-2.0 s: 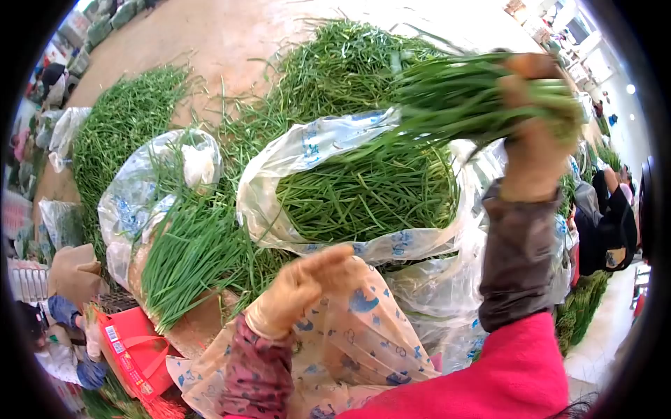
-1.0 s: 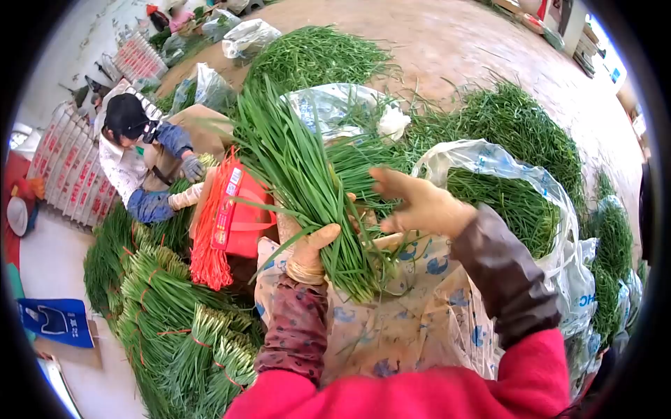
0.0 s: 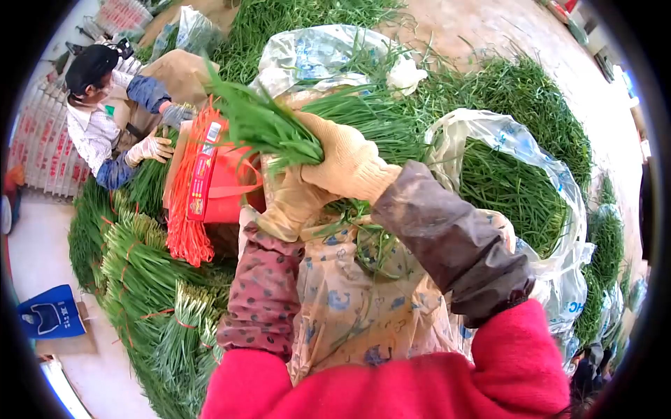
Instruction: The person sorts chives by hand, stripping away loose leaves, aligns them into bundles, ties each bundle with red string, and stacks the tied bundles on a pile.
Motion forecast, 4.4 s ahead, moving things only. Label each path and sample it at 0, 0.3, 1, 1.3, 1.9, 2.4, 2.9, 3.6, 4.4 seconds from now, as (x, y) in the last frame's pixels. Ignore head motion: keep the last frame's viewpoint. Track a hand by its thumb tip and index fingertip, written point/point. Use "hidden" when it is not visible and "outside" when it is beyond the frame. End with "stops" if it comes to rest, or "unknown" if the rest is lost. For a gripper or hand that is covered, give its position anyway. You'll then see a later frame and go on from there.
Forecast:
bunch of chives: (275, 131) (297, 161) (404, 308) (370, 226) (373, 268) (341, 276) (322, 254) (321, 248) (331, 271)
handful of loose chive leaves: hidden hidden hidden hidden hidden hidden (372, 292) (368, 283) (437, 243)
left hand: (337, 182)/(324, 147) (305, 221)/(272, 178) (405, 278)/(436, 270) (394, 261)/(400, 243) (361, 337)/(365, 309) (331, 349)/(339, 317) (285, 313)/(286, 279) (284, 305)/(286, 269) (278, 303)/(304, 275)
right hand: (291, 176)/(289, 117) (310, 170)/(303, 129) (392, 335)/(384, 326) (420, 362)/(413, 355) (437, 194)/(425, 182) (471, 165)/(460, 161) (382, 292)/(383, 282) (345, 266)/(345, 257) (443, 280)/(439, 272)

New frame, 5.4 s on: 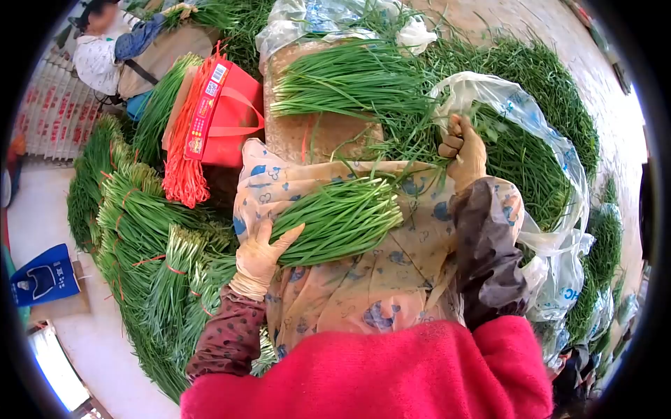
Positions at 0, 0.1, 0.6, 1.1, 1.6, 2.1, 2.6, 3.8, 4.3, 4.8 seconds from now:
bunch of chives: (333, 222) (334, 223) (324, 214) (323, 191) (333, 197) (328, 191) (316, 179) (303, 174) (301, 175) (295, 166)
handful of loose chive leaves: (446, 141) (437, 122) hidden hidden hidden hidden hidden hidden hidden hidden
left hand: (273, 244)/(302, 225) (276, 244)/(302, 226) (267, 239)/(280, 218) (277, 248)/(285, 237) (286, 250)/(293, 236) (284, 247)/(291, 234) (286, 240)/(295, 226) (271, 240)/(292, 223) (269, 239)/(291, 220) (268, 236)/(291, 217)
right hand: (458, 119)/(452, 116) (417, 123)/(409, 119) (397, 190)/(367, 179) (464, 114)/(455, 127) (368, 163)/(371, 153) (462, 55)/(470, 31) (344, 181)/(354, 183) (368, 149)/(366, 149) (470, 73)/(467, 76) (362, 163)/(374, 128)

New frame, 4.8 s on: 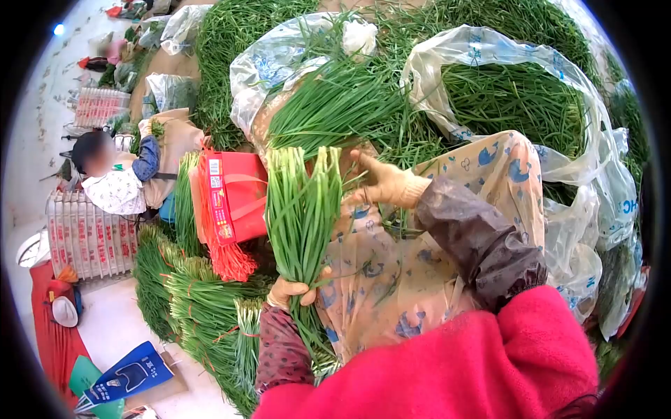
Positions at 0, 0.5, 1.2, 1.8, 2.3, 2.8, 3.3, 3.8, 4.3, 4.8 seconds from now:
bunch of chives: (302, 222) (317, 233) (361, 263) (386, 265) (393, 271) (409, 263) (401, 274) (409, 260) (399, 265) (404, 271)
left hand: (302, 288)/(319, 264) (324, 306)/(333, 271) (299, 319)/(276, 269) (365, 277)/(377, 254) (379, 278)/(392, 261) (385, 277)/(393, 261) (386, 272)/(394, 260) (384, 274)/(393, 262) (368, 290)/(381, 268) (372, 290)/(390, 269)
right hand: (350, 198)/(354, 155) (352, 185)/(345, 154) (379, 226)/(334, 188) (417, 264)/(389, 209) (414, 240)/(411, 209) (418, 177)/(424, 163) (409, 232)/(406, 210) (417, 24)/(427, 1) (440, 173)/(419, 186) (421, 148)/(420, 141)

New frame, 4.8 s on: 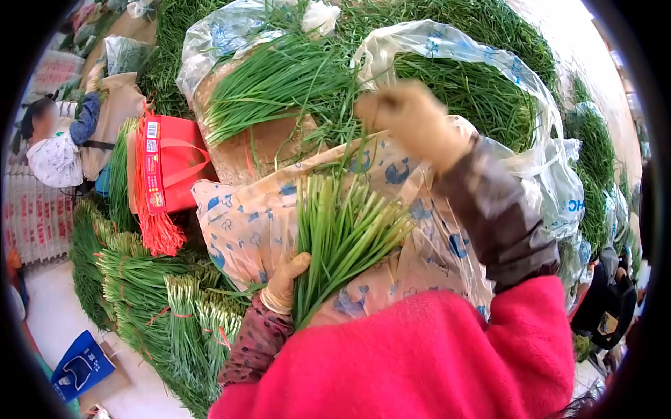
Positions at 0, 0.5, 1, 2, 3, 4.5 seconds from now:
bunch of chives: (340, 239) (312, 232) (332, 234) (314, 238) (327, 237) (330, 204)
left hand: (306, 257)/(325, 238) (276, 245)/(302, 233) (299, 250)/(326, 241) (297, 219)/(317, 216) (293, 234)/(320, 231) (286, 217)/(316, 203)
right hand: (366, 110)/(366, 106) (398, 174)/(380, 156) (382, 206)/(375, 202) (331, 205)/(321, 144) (376, 225)/(376, 210) (378, 55)/(375, 46)

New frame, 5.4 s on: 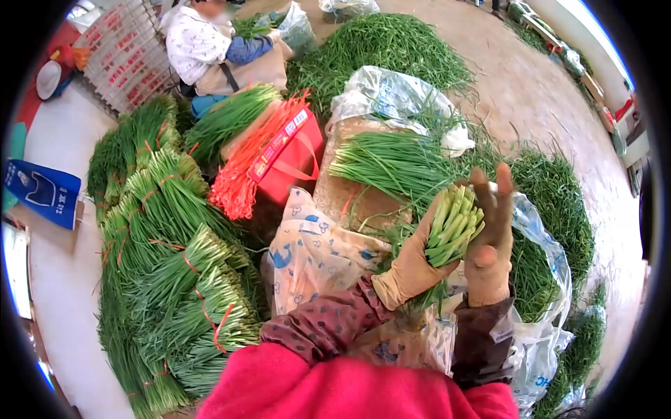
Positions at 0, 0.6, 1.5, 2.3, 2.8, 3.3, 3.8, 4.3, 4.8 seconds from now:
bunch of chives: (446, 239) (459, 230) (473, 229) (449, 182) (461, 156) (379, 162) hidden hidden hidden
stack of aligned chives: (393, 164) (393, 164) (393, 164) (393, 164) (393, 164) (376, 166) (393, 167) (402, 168) (386, 167)
left hand: (461, 259)/(439, 192) (382, 178)/(383, 161) (373, 150)/(378, 147) (433, 195)/(434, 193) (388, 279)/(393, 280) (389, 257)/(410, 243) (358, 189)/(372, 143) (361, 185)/(371, 141) (362, 190)/(367, 149)
right hand: (485, 259)/(496, 169) (445, 244)/(449, 230) (463, 237)/(465, 220) (455, 213)/(464, 177) (484, 177)/(475, 145) (390, 171)/(376, 140) (395, 158)/(388, 138) (384, 171)/(380, 146) (369, 135)/(375, 122)

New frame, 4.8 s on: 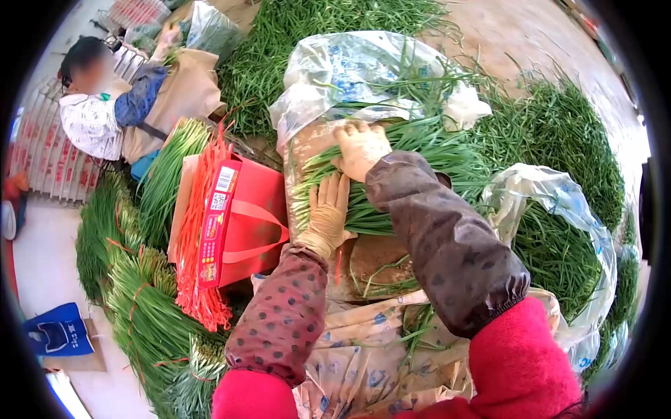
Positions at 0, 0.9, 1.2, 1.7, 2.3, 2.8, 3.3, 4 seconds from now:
stack of aligned chives: (377, 178) (387, 198) (391, 194) (384, 201) (381, 200) (378, 202) (358, 200) (364, 191)
red string: (339, 264) (339, 264) (339, 264) (339, 264) (385, 149) (377, 143) (340, 149) (341, 253)
left hand: (353, 234)/(342, 177) (351, 240)/(345, 185) (352, 241)/(342, 189) (354, 240)/(343, 180) (353, 237)/(344, 180) (352, 234)/(343, 178) (354, 225)/(349, 169) (295, 183)/(279, 157)
right hand: (337, 155)/(339, 129) (339, 172)/(337, 152) (335, 187)/(341, 170) (401, 139)/(406, 112) (399, 132)/(395, 128) (392, 137)/(389, 136) (344, 144)/(344, 137) (370, 219)/(356, 161)

